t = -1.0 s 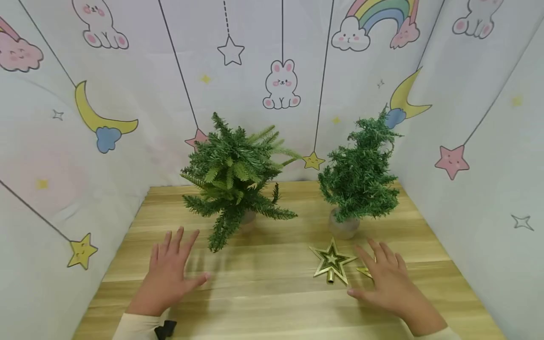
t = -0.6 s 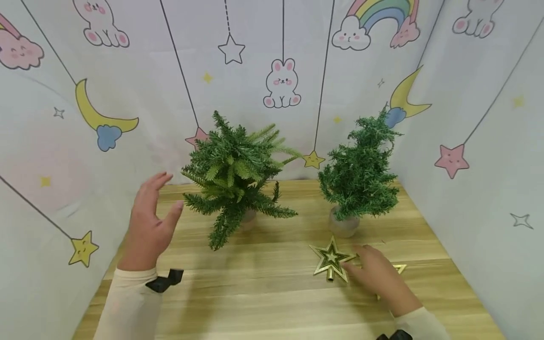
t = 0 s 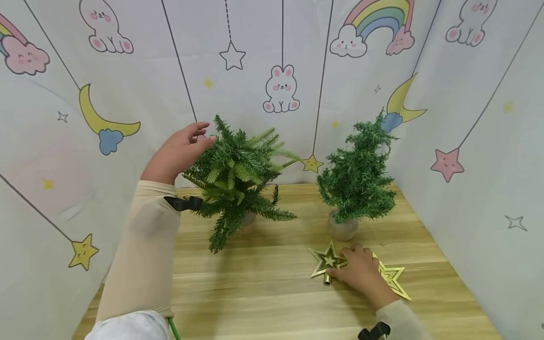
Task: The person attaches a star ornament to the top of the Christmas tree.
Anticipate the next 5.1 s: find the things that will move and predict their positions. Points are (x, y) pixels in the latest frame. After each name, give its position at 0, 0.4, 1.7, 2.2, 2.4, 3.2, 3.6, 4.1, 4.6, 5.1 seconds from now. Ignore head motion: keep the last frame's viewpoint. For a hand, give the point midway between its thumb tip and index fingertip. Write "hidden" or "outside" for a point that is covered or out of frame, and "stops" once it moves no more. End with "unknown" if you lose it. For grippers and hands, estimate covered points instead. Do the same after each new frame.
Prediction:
gold star tree topper: (328, 261) (328, 270) (328, 233) (308, 134) (281, 101) (244, 96) (242, 104) (240, 103) (231, 100) (209, 100)
left hand: (211, 131) (224, 135) (236, 139) (240, 145) (239, 146) (250, 151) (250, 156) (250, 156) (244, 153) (233, 149)
right hand: (326, 260) (325, 267) (333, 231) (311, 136) (290, 101) (249, 93) (248, 104) (248, 101) (249, 91) (309, 138)

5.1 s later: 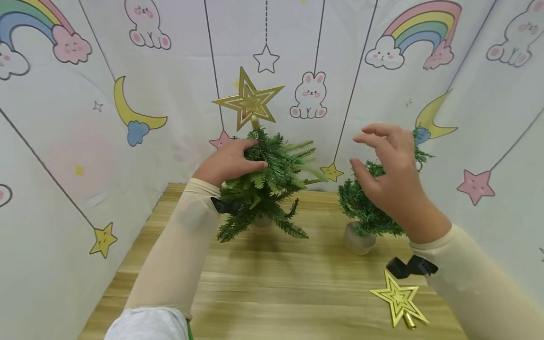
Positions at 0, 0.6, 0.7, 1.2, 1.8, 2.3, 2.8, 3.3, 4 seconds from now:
gold star tree topper: (398, 298) (398, 298) (398, 298) (398, 296) (398, 297) (481, 229) (506, 101) (441, 97) (438, 107)
left hand: (259, 152) (253, 145) (256, 144) (349, 157) (378, 165) stops
right hand: (347, 149) (418, 264) (416, 280) (402, 297) (398, 304) (466, 240) (479, 117) (425, 111) (423, 126)

